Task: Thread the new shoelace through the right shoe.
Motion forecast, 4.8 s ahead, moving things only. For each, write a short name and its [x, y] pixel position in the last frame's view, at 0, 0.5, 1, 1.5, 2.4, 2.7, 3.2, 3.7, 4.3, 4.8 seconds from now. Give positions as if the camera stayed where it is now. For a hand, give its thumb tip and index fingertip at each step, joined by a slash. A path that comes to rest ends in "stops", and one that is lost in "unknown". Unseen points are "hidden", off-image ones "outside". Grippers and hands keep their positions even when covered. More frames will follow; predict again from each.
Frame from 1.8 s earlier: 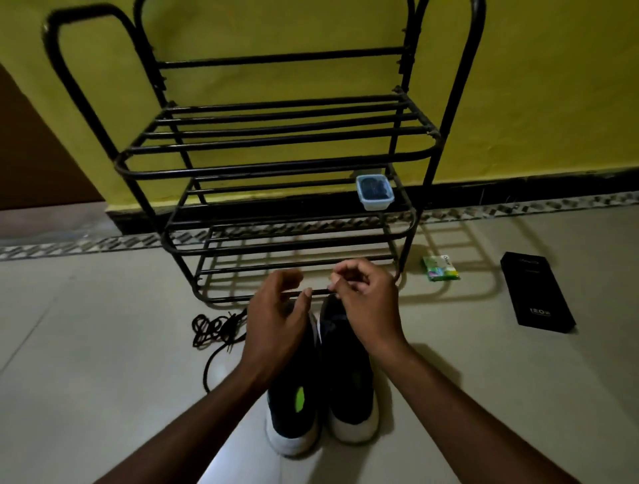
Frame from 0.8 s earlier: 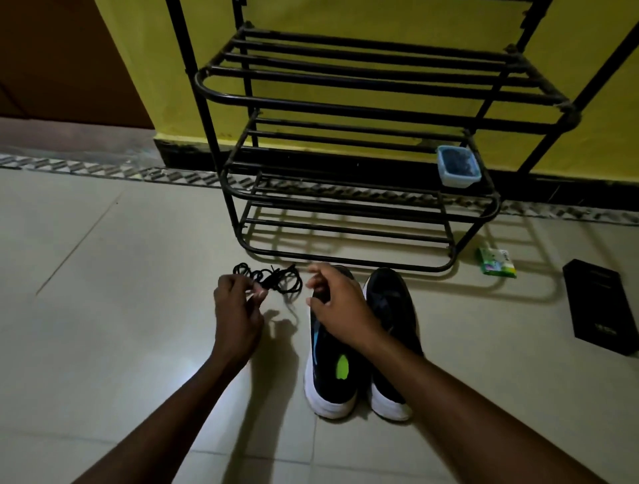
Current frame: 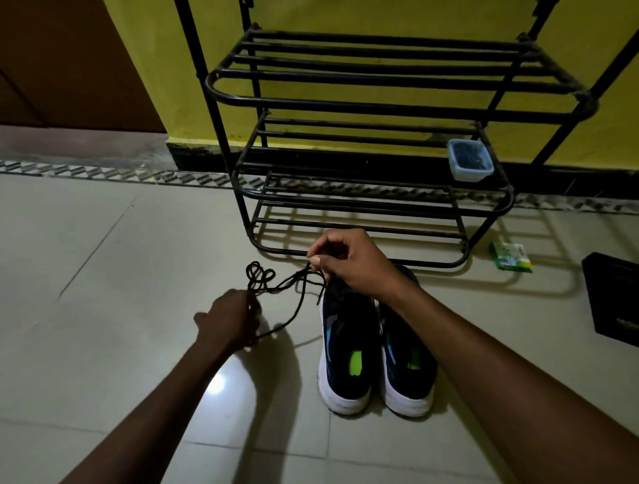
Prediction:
black shoelace: [297, 304] [272, 331] [291, 330] [304, 329] [320, 357] [313, 360] [311, 360] [323, 367] [325, 360] [330, 360]
black shoelace: [266, 278] [266, 278] [266, 278] [266, 278] [266, 278] [282, 281] [262, 275] stops
left hand: [251, 311]/[256, 311] [267, 348]/[260, 345] [285, 338]/[282, 327] [291, 331]/[290, 346] [303, 291]/[311, 285] [267, 294]/[264, 287] [261, 297]/[261, 282] [358, 283]/[356, 287] [351, 290]/[348, 290] [350, 295]/[353, 294]
right hand: [315, 258]/[313, 257] [322, 253]/[319, 251] [341, 259]/[336, 258] [371, 263]/[365, 263] [370, 282]/[360, 282] [369, 281]/[360, 282] [359, 285]/[353, 284] [374, 273]/[371, 268] [360, 313]/[363, 299] [363, 302]/[360, 305]

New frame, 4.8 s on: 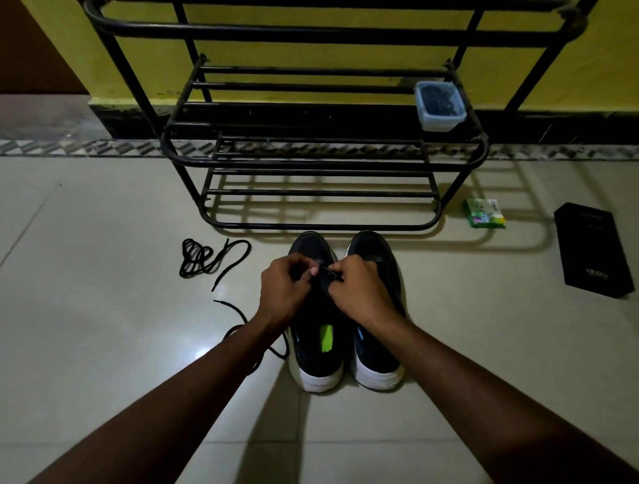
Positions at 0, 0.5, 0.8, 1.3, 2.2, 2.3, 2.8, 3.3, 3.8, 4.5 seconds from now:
black shoelace: [284, 351] [282, 351] [282, 351] [283, 350] [331, 264] [332, 257] [335, 263] [348, 259] [341, 263] [309, 237]
left hand: [315, 270]/[317, 269] [320, 270]/[320, 267] [319, 272]/[318, 266] [315, 275]/[316, 267] [318, 268]/[314, 267] [316, 267]/[314, 268] [315, 266]/[315, 269] [308, 266]/[311, 269] [320, 217]/[324, 220] [291, 231]/[293, 224]
right hand: [327, 277]/[326, 280] [333, 284]/[328, 273] [324, 277]/[329, 264] [325, 267]/[328, 261] [359, 267]/[356, 254] [350, 238]/[352, 238] [362, 258]/[370, 250] [397, 251]/[406, 256] [337, 249]/[323, 228] [307, 272]/[299, 250]

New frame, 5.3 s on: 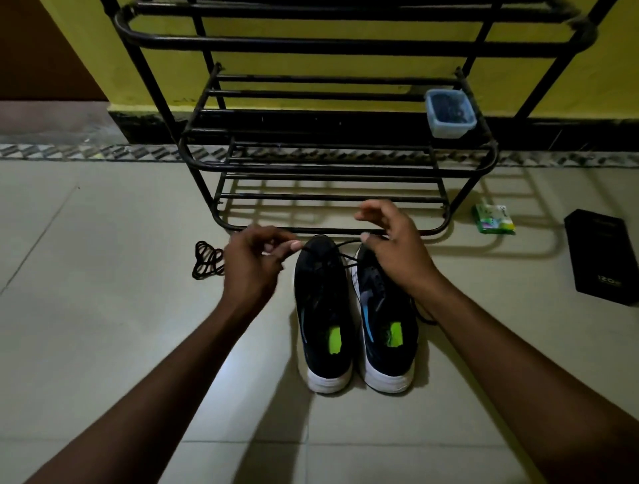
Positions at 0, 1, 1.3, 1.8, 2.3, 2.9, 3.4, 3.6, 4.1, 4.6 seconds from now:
black shoelace: [344, 247] [351, 265] [348, 268] [410, 290] stops
left hand: [300, 243]/[298, 241] [332, 304]/[322, 272] [313, 287]/[304, 299] [301, 284]/[305, 291] [302, 285]/[308, 281] [305, 285]/[309, 269] [302, 283]/[313, 273] [299, 285]/[312, 274] [300, 286]/[315, 275] [297, 285]/[318, 276]
right hand: [364, 236]/[359, 210] [342, 239]/[341, 247] [326, 260]/[323, 258] [327, 277]/[324, 280] [320, 279]/[323, 277] [316, 277]/[315, 274] stops

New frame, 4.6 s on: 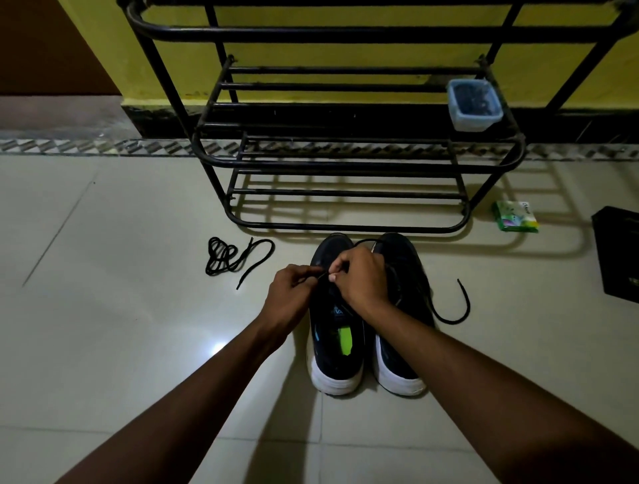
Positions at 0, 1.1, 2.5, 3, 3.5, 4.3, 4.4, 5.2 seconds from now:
black shoelace: [426, 289] [362, 244] [314, 258] [309, 244] [360, 259] [342, 243] [341, 243] [352, 232]
left hand: [311, 284]/[332, 275] [312, 254]/[312, 261] [303, 207]/[282, 234] [306, 177]/[310, 211] [296, 88]/[346, 130] outside outside outside
right hand: [330, 276]/[328, 273] [335, 296]/[343, 270] [344, 312]/[347, 272] [359, 270]/[355, 239] [420, 172]/[407, 182] [421, 49]/[394, 102] [414, 48]/[390, 85] [443, 23]/[411, 44]

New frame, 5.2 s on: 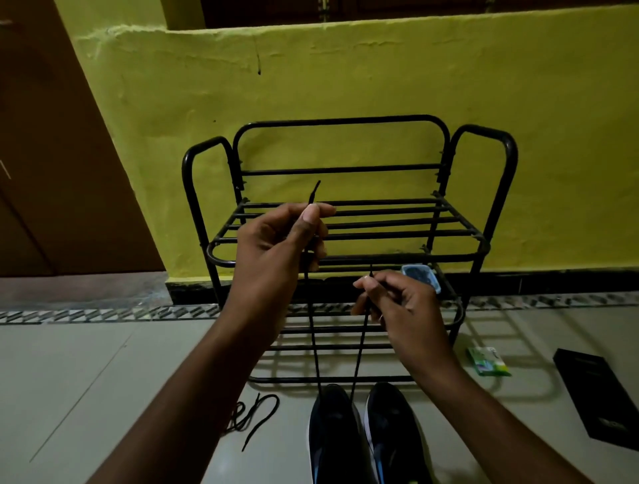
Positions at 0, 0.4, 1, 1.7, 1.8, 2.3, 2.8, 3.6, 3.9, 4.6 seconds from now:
black shoelace: [334, 387] [347, 397] [331, 391] [339, 399] [341, 399] [331, 393] [335, 355] [335, 335] stops
left hand: [312, 214]/[330, 211] [318, 304]/[320, 293] [327, 427]/[324, 407] [324, 431]/[318, 420] [325, 428]/[321, 419] [316, 279]/[318, 279] [328, 250]/[333, 254] [328, 243]/[329, 244] stops
right hand: [368, 278]/[356, 286] [370, 314]/[368, 301] [352, 423]/[349, 414] [370, 402]/[365, 396] [362, 399]/[360, 397] [372, 279]/[372, 279] [351, 247]/[360, 232] [343, 246]/[357, 230] stops

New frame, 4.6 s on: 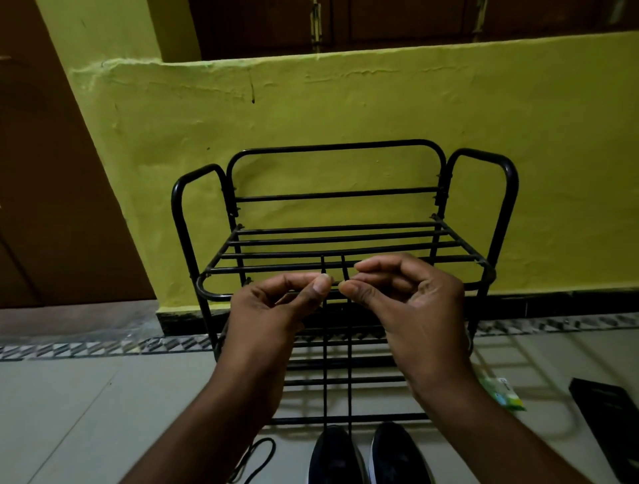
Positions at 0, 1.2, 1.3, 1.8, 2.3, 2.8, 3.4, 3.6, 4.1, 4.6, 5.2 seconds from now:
black shoelace: [336, 389] [343, 473] [341, 475] outside outside [311, 481] [302, 476] outside outside outside outside
left hand: [325, 284]/[329, 285] outside/[316, 481] outside outside outside [315, 483]/outside [278, 459]/[284, 449] [302, 457]/[298, 464] [286, 454]/[280, 472] outside [295, 468]/[297, 471]
right hand: [343, 285]/[359, 269] [357, 450]/[359, 453] [361, 451]/[360, 457] [346, 478]/[342, 483] outside outside outside outside/[347, 478] outside/[352, 477] outside/[351, 477] [337, 483]/[338, 441]

